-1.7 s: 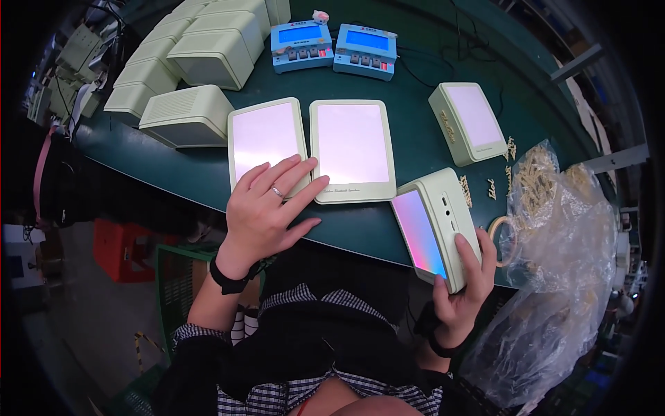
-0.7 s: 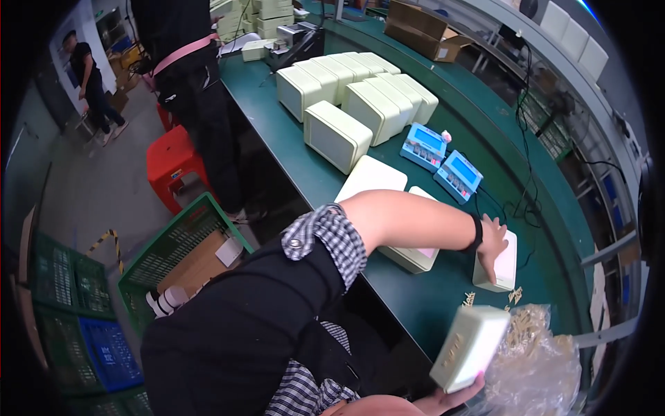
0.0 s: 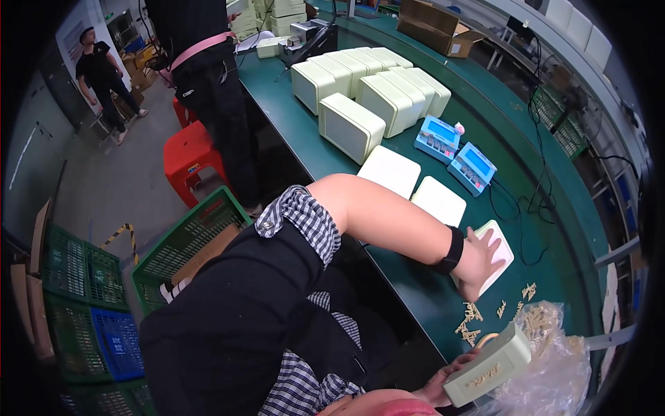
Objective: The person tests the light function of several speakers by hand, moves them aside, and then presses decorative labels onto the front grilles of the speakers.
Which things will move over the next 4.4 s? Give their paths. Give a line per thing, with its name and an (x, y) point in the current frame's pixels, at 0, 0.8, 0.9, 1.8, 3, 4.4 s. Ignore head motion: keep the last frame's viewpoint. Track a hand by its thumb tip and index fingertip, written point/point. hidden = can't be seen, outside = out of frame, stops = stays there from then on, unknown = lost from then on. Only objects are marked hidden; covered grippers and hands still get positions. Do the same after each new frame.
pale green speaker with light panel: (488, 366) (485, 356) (485, 356) (494, 346) (568, 242) (577, 250)
pale green speaker with light panel: (486, 257) (447, 219) (443, 222) (386, 194) (376, 177) (442, 312)
left hand: (469, 295)/(498, 256) (416, 179)/(461, 194) (404, 183)/(457, 197) (329, 199)/(388, 187) (335, 204)/(380, 167) (379, 265)/(408, 190)
right hand: (484, 384)/(484, 352) (476, 376)/(486, 350) (476, 376)/(486, 350) (489, 382)/(499, 355) (576, 230)/(586, 232) (458, 344)/(453, 296)

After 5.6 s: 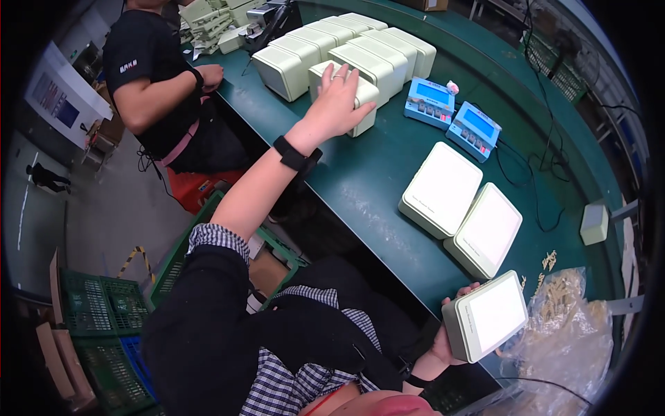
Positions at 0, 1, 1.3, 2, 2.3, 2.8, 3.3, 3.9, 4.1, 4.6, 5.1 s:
pale green speaker with light panel: (486, 316) (486, 326) (481, 310) (505, 307) (592, 276) (595, 202) (587, 208) (586, 210) (588, 214) (594, 223) (594, 223)
pale green speaker with light panel: (341, 99) (345, 109) (326, 115) (356, 182) (360, 188) (348, 193) (353, 192) (349, 196) (350, 195) (360, 191) (362, 188)
pale green speaker with light panel: (361, 73) (380, 112) (357, 124) (375, 148) (377, 152) (370, 158) (377, 159) (373, 162) (375, 161) (381, 158) (382, 154)
left hand: (371, 106)/(352, 71) (366, 135)/(385, 106) (366, 132)/(338, 84) (320, 192)/(381, 153) (321, 196)/(379, 156) (317, 204)/(370, 163) (321, 200)/(372, 162) (319, 200)/(367, 159) (321, 199)/(366, 158) (322, 198)/(375, 157) (323, 194)/(379, 151)
right hand: (502, 349)/(493, 287) (501, 340)/(492, 291) (502, 345)/(497, 285) (507, 353)/(510, 309) (607, 313)/(604, 284) (605, 203)/(598, 206) (597, 212)/(600, 214) (591, 214)/(600, 211) (591, 216)/(600, 213) (579, 243)/(585, 229) (476, 311)/(487, 296)

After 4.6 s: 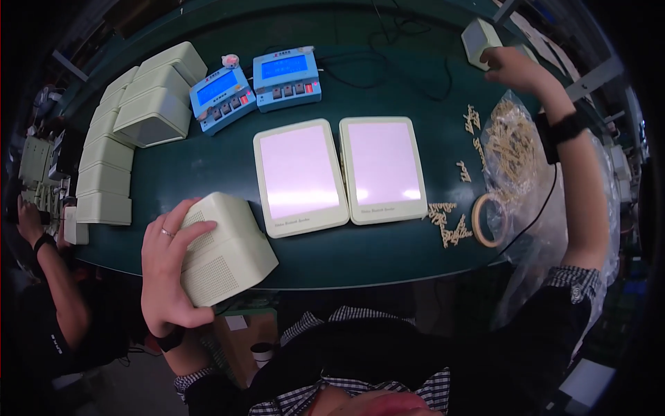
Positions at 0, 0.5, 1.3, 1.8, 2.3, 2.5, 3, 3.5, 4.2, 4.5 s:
pale green speaker with light panel: (231, 268) (228, 260) (227, 260) (226, 261) (225, 262) (227, 259) (241, 287) (260, 298) (290, 276) (290, 276)
pale green speaker with light panel: (215, 222) (211, 212) (206, 214) (210, 212) (210, 213) (210, 211) (226, 241) (245, 254) (260, 218) (260, 218)
gold script label: hidden hidden hidden hidden hidden (445, 210) (450, 281) (370, 239) (237, 304) (212, 270)
left hand: (214, 307)/(209, 229) (211, 302)/(205, 222) (211, 305)/(205, 222) (212, 305)/(202, 220) (211, 306)/(202, 221) (213, 304)/(204, 217) (226, 326)/(231, 246) (242, 336)/(256, 258) (259, 297)/(246, 280) (232, 263)/(220, 251)
right hand: (489, 77)/(484, 58) (439, 229)/(437, 210) (474, 129)/(477, 118) (461, 211)/(458, 190) (447, 222)/(451, 199) (447, 209)/(448, 188) (442, 273)/(446, 272) (376, 232)/(373, 226) (271, 282)/(257, 277) (261, 250)/(246, 243)

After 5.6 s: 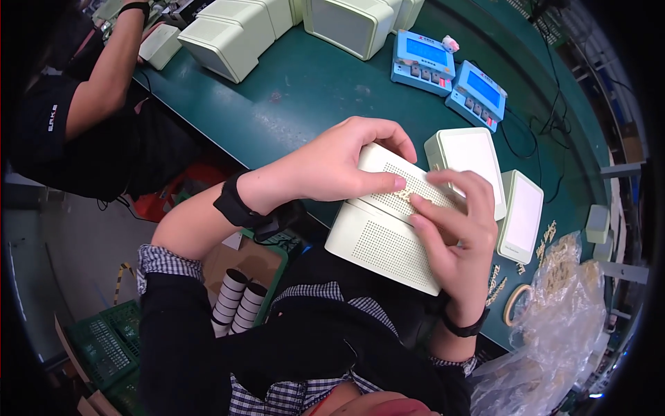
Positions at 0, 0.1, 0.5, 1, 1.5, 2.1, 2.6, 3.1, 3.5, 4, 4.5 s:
pale green speaker with light panel: (382, 250) (386, 249) (379, 247) (371, 205) (358, 209) (382, 223) (403, 233) (403, 233) (403, 233) (398, 237) (389, 239)
pale green speaker with light panel: (407, 190) (411, 190) (410, 192) (397, 162) (382, 163) (412, 187) (412, 187) (412, 187) (412, 187) (411, 186) (405, 186)
gold script label: hidden hidden hidden hidden hidden (500, 288) (449, 303) (401, 269) (399, 247) (403, 251) (405, 256)
left hand: (405, 190)/(406, 168) (404, 192)/(407, 164) (405, 202)/(398, 175) (403, 176)/(387, 156) (364, 157)/(367, 138) (374, 256)/(407, 219) (397, 307)/(417, 277) (382, 285)/(381, 261) (353, 253)/(342, 224) (387, 239)/(368, 153) (392, 246)/(347, 149)
right hand: (429, 210)/(430, 188) (428, 212)/(433, 181) (420, 202)/(429, 166) (413, 189)/(434, 142) (505, 276)/(528, 262) (501, 296)/(503, 292) (475, 319)/(473, 311) (407, 281)/(406, 271) (409, 265)/(404, 248) (408, 277)/(407, 250) (410, 263)/(412, 247)

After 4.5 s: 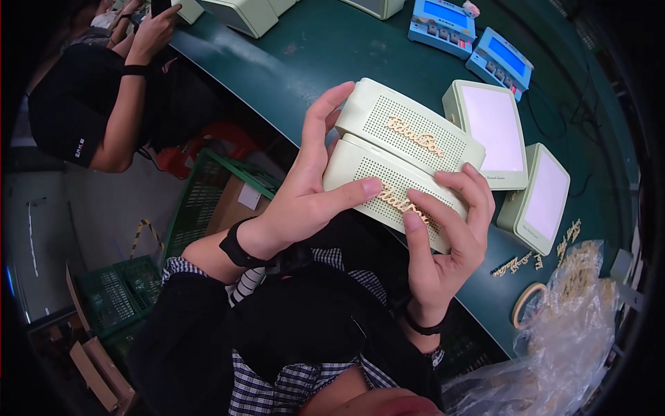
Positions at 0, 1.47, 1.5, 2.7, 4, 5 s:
pale green speaker with light panel: (395, 196) (391, 175) (389, 177) (376, 170) (466, 237) (461, 231)
pale green speaker with light panel: (412, 131) (412, 122) (413, 123) (410, 126) (368, 140) (387, 176)
gold script label: (416, 136) (412, 125) (413, 127) (402, 124) hidden hidden
gold script label: (402, 204) (398, 186) (397, 189) (383, 181) hidden hidden
left hand: (385, 186)/(347, 84) (385, 191)/(328, 105) (387, 191)/(329, 105) (406, 206)/(341, 100) (326, 143)/(374, 111) (337, 179)/(421, 146)
right hand: (409, 215)/(411, 196) (414, 218)/(449, 160) (412, 222)/(454, 161) unknown

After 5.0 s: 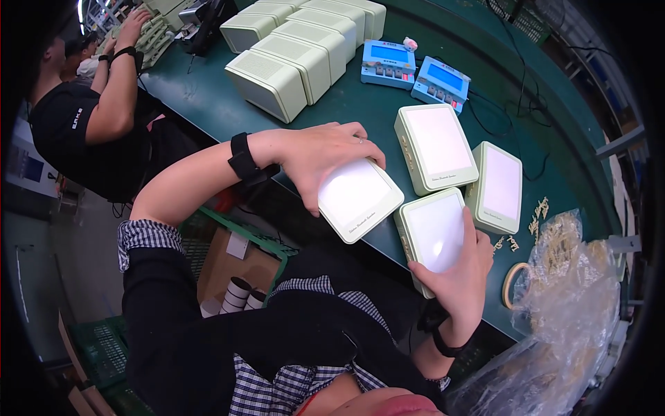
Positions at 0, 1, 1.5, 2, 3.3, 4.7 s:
pale green speaker with light panel: (434, 237) (433, 237) (435, 235) (434, 234) (462, 233) (452, 232)
pale green speaker with light panel: (355, 196) (355, 196) (360, 191) (396, 154) (413, 148) (413, 148)
pair of pale green speakers: (277, 76) (277, 76) (277, 76) (277, 76) (310, 138) (342, 158)
left hand: (316, 206)/(380, 168) (315, 206)/(380, 166) (319, 194)/(384, 152) (363, 159)/(400, 115) (297, 187)/(330, 123) (302, 189)/(348, 131)
right hand: (417, 268)/(471, 210) (416, 269)/(469, 210) (416, 266)/(465, 210) (415, 265)/(449, 213) (449, 254)/(486, 222) (504, 281)/(508, 273)

